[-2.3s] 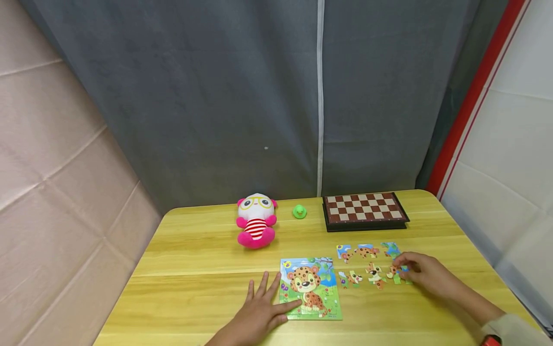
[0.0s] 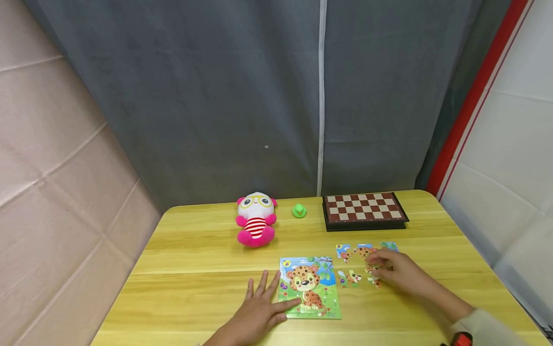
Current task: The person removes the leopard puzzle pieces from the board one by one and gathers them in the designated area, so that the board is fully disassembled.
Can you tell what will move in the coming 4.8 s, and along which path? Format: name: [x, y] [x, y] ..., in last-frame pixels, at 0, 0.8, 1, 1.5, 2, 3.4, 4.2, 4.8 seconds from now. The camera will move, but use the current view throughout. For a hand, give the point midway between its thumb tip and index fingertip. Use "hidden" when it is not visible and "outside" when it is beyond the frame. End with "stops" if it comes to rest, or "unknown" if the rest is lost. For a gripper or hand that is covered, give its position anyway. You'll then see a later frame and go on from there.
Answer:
green grass corner puzzle piece: [292, 310] [292, 310] [292, 310] [292, 310] [292, 310] [292, 310] [290, 306] [292, 299]
right hand: [369, 269] [337, 277] [329, 281] [313, 287] [297, 295] [291, 306] [290, 298] [290, 291]

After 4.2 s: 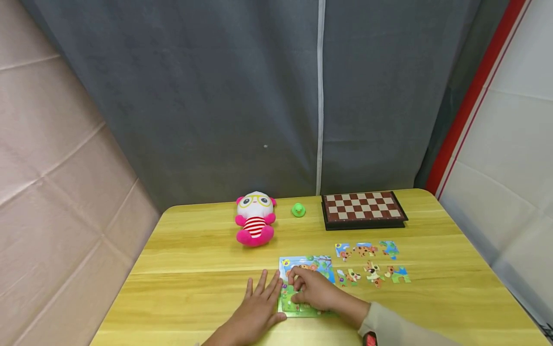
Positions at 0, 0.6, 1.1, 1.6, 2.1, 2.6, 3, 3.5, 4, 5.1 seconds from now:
green grass corner puzzle piece: [289, 305] [291, 298] [296, 298] [309, 299] [328, 302] [348, 304] [354, 306] [355, 308] hidden [355, 311]
right hand: [289, 297] [289, 290] [295, 290] [307, 290] [326, 292] [346, 294] [352, 297] [352, 301] unknown

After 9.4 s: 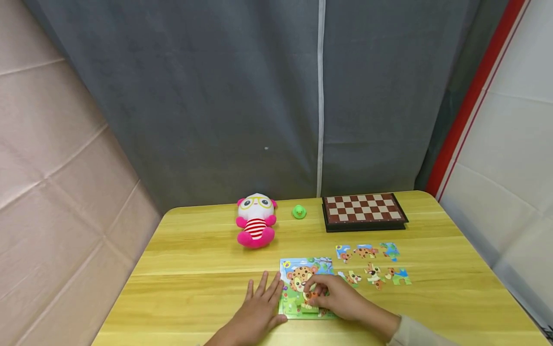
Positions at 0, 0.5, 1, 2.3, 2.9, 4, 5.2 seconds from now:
leopard body puzzle piece: [309, 303] [317, 300] [336, 301] [381, 305] [382, 306] [382, 307] [386, 304]
right hand: [306, 301] [314, 296] [332, 295] [379, 302] [378, 303] [379, 306] [374, 299]

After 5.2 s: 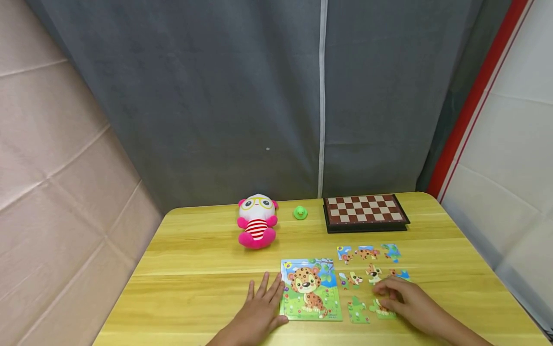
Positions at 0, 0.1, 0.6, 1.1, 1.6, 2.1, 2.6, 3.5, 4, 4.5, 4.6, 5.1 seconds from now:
right hand: [375, 300] [372, 299] [359, 297] [344, 296] [327, 299] [321, 304] [321, 307] [321, 308] [323, 301] [324, 301] stops

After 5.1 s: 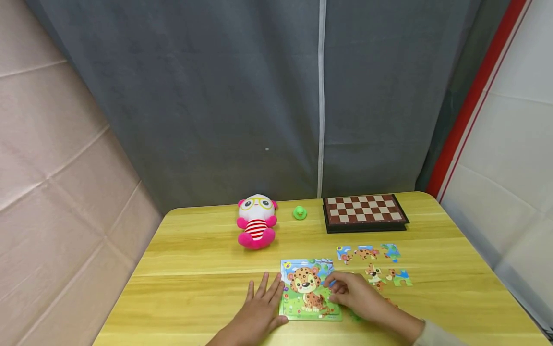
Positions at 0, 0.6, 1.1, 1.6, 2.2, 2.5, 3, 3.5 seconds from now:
leopard tail corner puzzle piece: [330, 306] [342, 303] [358, 301] [379, 303] [402, 306] [411, 307] [416, 309] hidden
right hand: [326, 297] [340, 294] [355, 292] [376, 293] [399, 296] [408, 298] [414, 301] unknown

